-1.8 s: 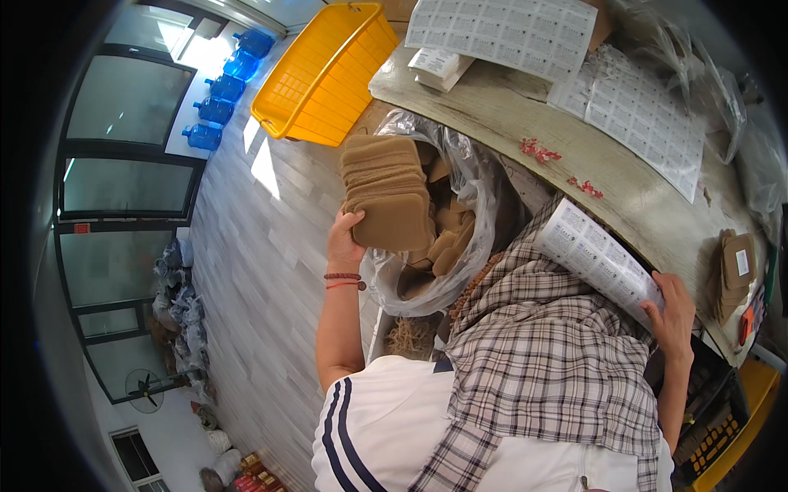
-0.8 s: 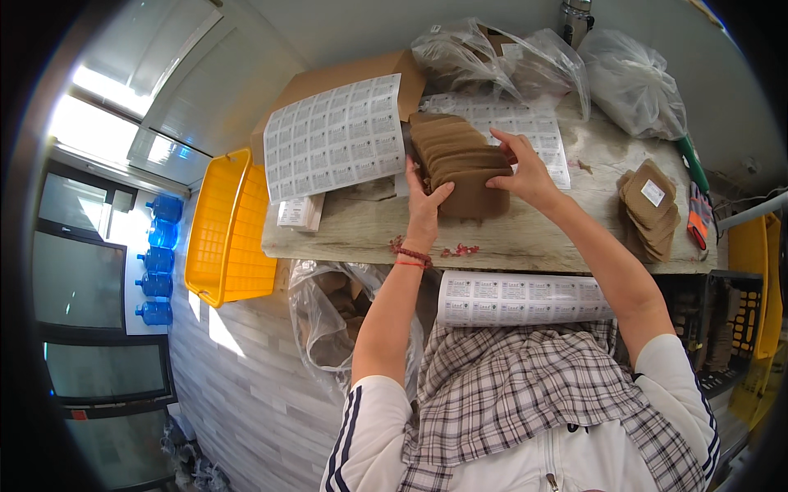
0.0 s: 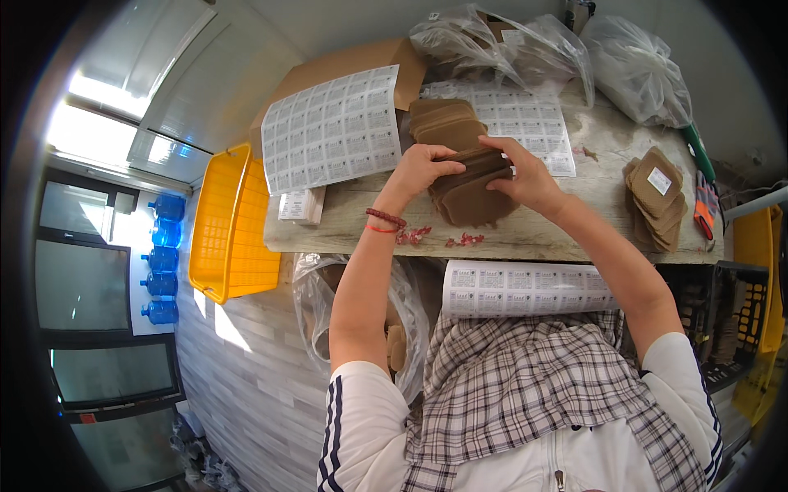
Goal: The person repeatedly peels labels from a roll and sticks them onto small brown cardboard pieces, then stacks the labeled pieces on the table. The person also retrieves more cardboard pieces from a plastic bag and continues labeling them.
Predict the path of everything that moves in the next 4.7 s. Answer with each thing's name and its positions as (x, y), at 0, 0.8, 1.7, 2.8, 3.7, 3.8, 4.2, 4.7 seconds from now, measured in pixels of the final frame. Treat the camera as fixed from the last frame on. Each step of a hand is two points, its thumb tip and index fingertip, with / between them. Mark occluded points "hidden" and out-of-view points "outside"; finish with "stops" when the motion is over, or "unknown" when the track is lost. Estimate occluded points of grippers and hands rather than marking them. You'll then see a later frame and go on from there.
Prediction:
small stack of brown pieces: (478, 197) (479, 203) (487, 209) (531, 216) (531, 212) (531, 211) (533, 218) (525, 214)
thin bunch of brown pieces: hidden hidden (397, 159) (531, 208) (528, 205) (527, 203) (519, 195) (475, 157)
brown mesh-textured piece: hidden hidden hidden hidden hidden hidden (540, 218) (587, 199)
left hand: (463, 167)/(460, 163) (456, 154)/(459, 167) (367, 157)/(376, 156) (508, 201)/(503, 182) (526, 232)/(522, 187) (525, 233)/(520, 185) (513, 224)/(514, 185) (465, 185)/(464, 154)
right hand: (493, 187)/(483, 140) (502, 191)/(490, 162) (527, 212)/(515, 206) (541, 210)/(554, 192) (551, 217)/(556, 217) (551, 216)/(554, 217) (555, 213)/(552, 211) (603, 201)/(604, 177)

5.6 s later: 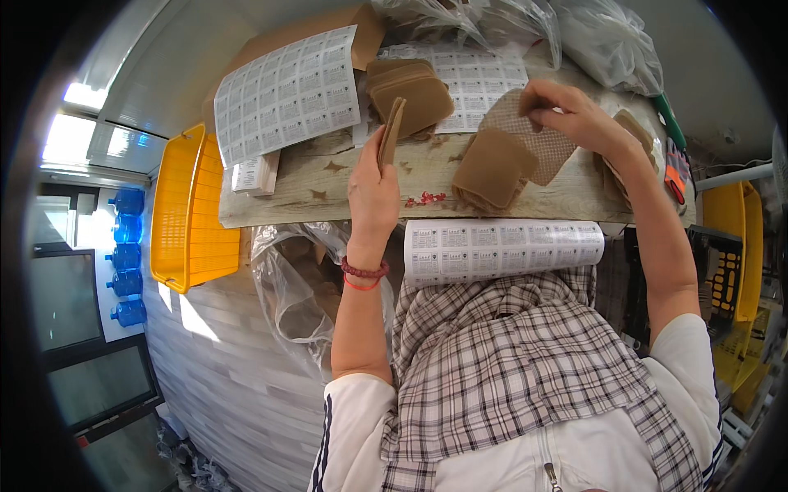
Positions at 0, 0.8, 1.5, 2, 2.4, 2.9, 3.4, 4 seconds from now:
curled white label sheet: (502, 250) (502, 250) (502, 250) (502, 250) (502, 250) (502, 250) (502, 250) (489, 262)
small stack of brown pieces: (494, 171) (491, 172) (496, 171) (503, 166) (505, 163) (504, 159) (521, 172) (521, 172)
thin bunch of brown pieces: (392, 133) (409, 143) (406, 141) (482, 128) (503, 157) (497, 155) (511, 169) hidden
brown mesh-textured piece: (529, 135) (497, 159) (508, 129) hidden hidden hidden hidden hidden
left hand: (385, 166)/(382, 132) (398, 173)/(399, 141) (401, 170)/(398, 137) (472, 168)/(472, 115) (504, 184)/(510, 147) (503, 190)/(497, 143) (459, 180)/(455, 150) (416, 257)/(412, 229)
right hand: (532, 112)/(523, 109) (514, 198)/(492, 167) (541, 136)/(528, 116) (522, 159)/(517, 155) (531, 167)/(525, 168) (530, 169)/(528, 155) (539, 171)/(543, 156) (552, 265)/(559, 231)

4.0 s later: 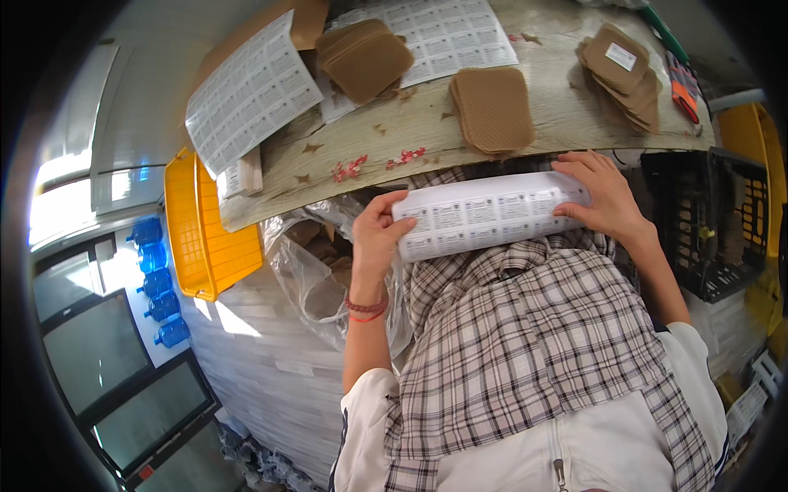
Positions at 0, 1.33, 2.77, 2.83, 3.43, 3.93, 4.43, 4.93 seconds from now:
curled white label sheet: (490, 215) (459, 220) (457, 227) (455, 227) (440, 211) (439, 216) stops
small white label: hidden hidden (534, 189) (536, 188) (509, 104) (509, 111) stops
left hand: (410, 223)/(401, 194) (500, 183)/(501, 171) (501, 187)/(499, 180) (500, 187)/(498, 181) (502, 177)/(495, 173) (499, 182)/(498, 179) stops
right hand: (560, 210)/(562, 170) (547, 178)/(545, 161) (550, 188)/(551, 177) (554, 191)/(553, 183) (524, 92)/(522, 92) (523, 99)/(523, 99) (525, 102)/(525, 101) (523, 103)/(520, 74)

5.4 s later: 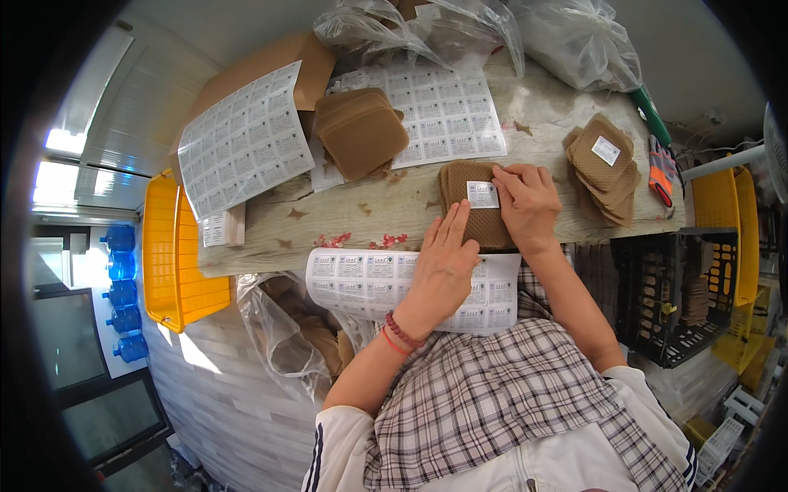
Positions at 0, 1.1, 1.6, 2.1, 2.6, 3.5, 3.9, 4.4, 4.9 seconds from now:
curled white label sheet: (412, 289) (426, 286) (421, 297) (430, 294) (431, 282) (427, 280) (428, 279) (433, 279) (433, 283)
brown rounded piece: (481, 203) (608, 150) (608, 150) (608, 150) (608, 150) (608, 150) (608, 150) hidden hidden
brown rounded piece: hidden (473, 203) (473, 203) (473, 203) (473, 203) (473, 203) (474, 203) (564, 140) (598, 148)
small white label: (483, 194) (614, 146) (614, 146) (614, 146) (614, 146) (614, 146) (614, 146) hidden hidden
small white label: hidden hidden (485, 262) (517, 285) (482, 194) (479, 197) (476, 194) (570, 132) (599, 144)
left hand: (474, 257)/(465, 258) (478, 246)/(472, 244) (477, 257)/(472, 255) (455, 265)/(453, 261) (464, 259)/(465, 257) (464, 258)/(467, 254) (467, 253)/(465, 251) (466, 244)/(461, 243) (476, 250)/(474, 247)
right hand: (500, 180)/(498, 170) (509, 237)/(500, 223) (498, 260)/(496, 255) (529, 262)/(532, 256) (496, 182)/(495, 183) (495, 190)/(492, 170) (495, 179)/(494, 171) (595, 124)/(597, 117) (494, 249)/(488, 238)

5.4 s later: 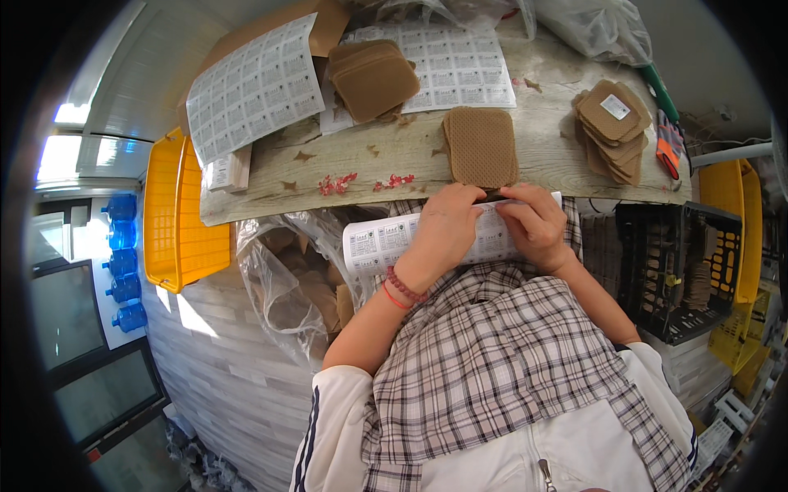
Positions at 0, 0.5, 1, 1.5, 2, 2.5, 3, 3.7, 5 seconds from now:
curled white label sheet: (451, 235) (443, 238) (455, 227) (454, 225) (459, 224) (462, 225) (459, 220) (471, 226) (470, 230)
brown rounded piece: (483, 146) (483, 146) (483, 146) (483, 146) (483, 146) (484, 149) (535, 119) (612, 112) (612, 112)
small white label: (491, 213) (534, 211) (494, 145) (493, 151) (489, 151) (487, 147) (538, 114) (616, 110) (616, 110)
left hand: (480, 208)/(480, 199) (454, 211)/(454, 207) (471, 206)/(473, 205) (470, 208)/(473, 204) (467, 207)/(471, 205) (470, 201)/(470, 202) (467, 191)/(466, 189) (463, 221)/(460, 199) (457, 217)/(457, 205)
right hand: (505, 210)/(503, 205) (535, 198)/(536, 195) (508, 137)/(507, 137) (508, 141)/(507, 141) (505, 145)/(505, 142) (507, 137)/(507, 123) (559, 105)/(564, 103) (500, 209)/(495, 195) (504, 216)/(495, 204)

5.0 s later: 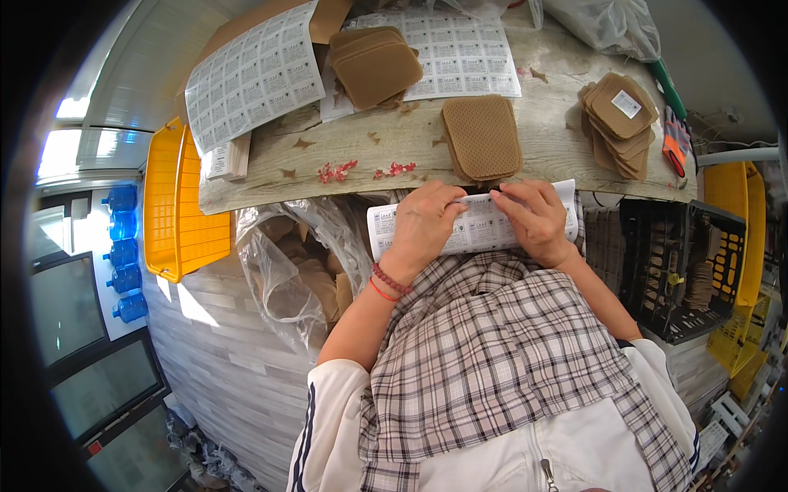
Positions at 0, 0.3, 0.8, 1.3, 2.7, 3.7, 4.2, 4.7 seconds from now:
curled white label sheet: (473, 220) (473, 220) (473, 223) (474, 232) (473, 245) stops
left hand: (460, 207)/(460, 194) (460, 205)/(460, 191) (461, 205)/(461, 192) (468, 217)/(467, 207) (461, 228)/(464, 208) (457, 226)/(464, 212) (468, 229)/(471, 220) (469, 229)/(468, 219)
right hand: (508, 207)/(499, 195) (505, 209)/(499, 189) (504, 209)/(497, 192) (503, 213)/(501, 201) (491, 231)/(480, 213) (491, 246)/(479, 234) (501, 225)/(496, 202) (503, 231)/(506, 226)

